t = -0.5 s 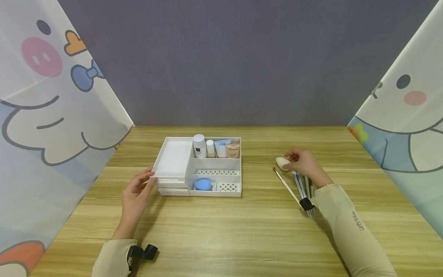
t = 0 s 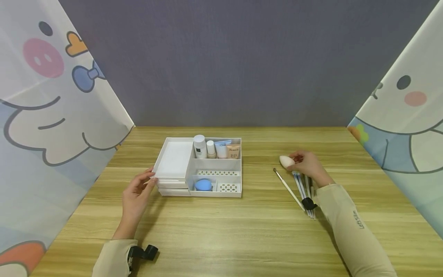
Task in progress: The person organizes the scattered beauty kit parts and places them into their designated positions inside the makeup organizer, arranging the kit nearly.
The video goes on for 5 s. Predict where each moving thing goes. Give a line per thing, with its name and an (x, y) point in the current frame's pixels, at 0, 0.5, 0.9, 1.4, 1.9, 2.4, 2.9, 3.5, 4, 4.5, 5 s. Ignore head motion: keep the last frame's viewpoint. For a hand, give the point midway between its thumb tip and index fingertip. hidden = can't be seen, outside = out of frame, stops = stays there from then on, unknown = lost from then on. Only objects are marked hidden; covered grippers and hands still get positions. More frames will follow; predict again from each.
cream makeup sponge: (287, 162) (287, 162) (282, 160) (270, 161) (259, 163) (250, 167) (238, 174) (230, 179) (228, 185) stops
right hand: (291, 165) (291, 164) (286, 162) (274, 162) (263, 165) (254, 171) (241, 178) (231, 184) (230, 188) (231, 186) (235, 178)

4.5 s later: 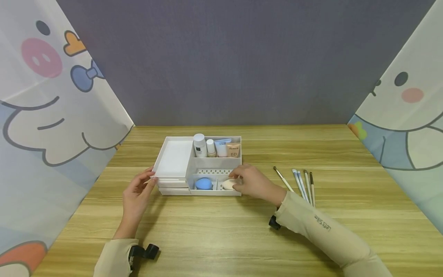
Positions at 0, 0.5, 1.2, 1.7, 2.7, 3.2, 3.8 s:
right hand: (231, 185) (235, 177) (262, 172) (280, 175) (287, 183) (286, 182) (282, 178)

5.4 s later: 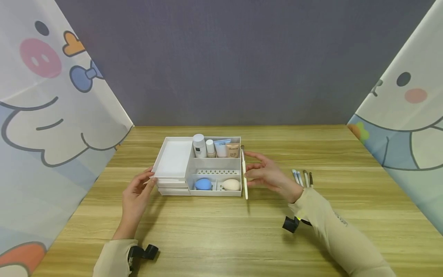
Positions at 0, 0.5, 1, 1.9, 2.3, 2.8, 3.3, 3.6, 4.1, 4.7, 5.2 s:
white makeup brush with brown bristles: (244, 172) (225, 167) (210, 162) (178, 157) (171, 152) (168, 153) (166, 158) stops
right hand: (246, 165) (225, 159) (210, 153) (176, 149) (168, 144) (164, 149) (163, 153) (162, 153) (166, 151) (185, 156) (203, 161)

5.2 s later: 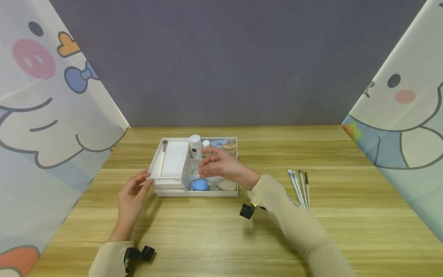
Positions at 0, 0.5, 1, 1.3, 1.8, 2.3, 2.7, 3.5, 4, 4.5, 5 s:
right hand: (200, 161) (219, 165) (241, 168) (255, 168) (279, 166) (291, 171) (294, 178) (291, 186) (289, 188) stops

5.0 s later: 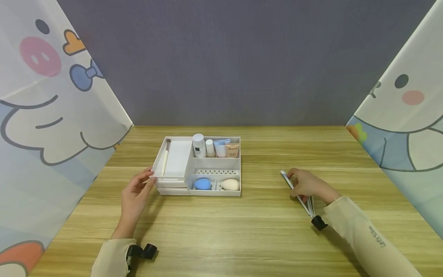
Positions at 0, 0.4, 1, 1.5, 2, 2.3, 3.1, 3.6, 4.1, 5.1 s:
light blue makeup brush with white bristles: (296, 193) (292, 190) (280, 186) (272, 185) (263, 182) (257, 178) (239, 172) (227, 169) (212, 165) (187, 157)
right hand: (291, 190) (288, 184) (280, 181) (272, 179) (263, 175) (258, 172) (239, 166) (226, 162) (212, 158) (184, 150)

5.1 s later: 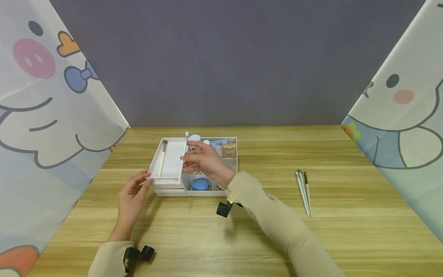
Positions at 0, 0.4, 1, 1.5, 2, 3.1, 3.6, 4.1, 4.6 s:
light blue makeup brush with white bristles: (183, 158) (176, 153) (172, 152) (167, 158) stops
right hand: (181, 150) (174, 147) (168, 148) (167, 152) (167, 152) (185, 156) (202, 159) (221, 162) (240, 165)

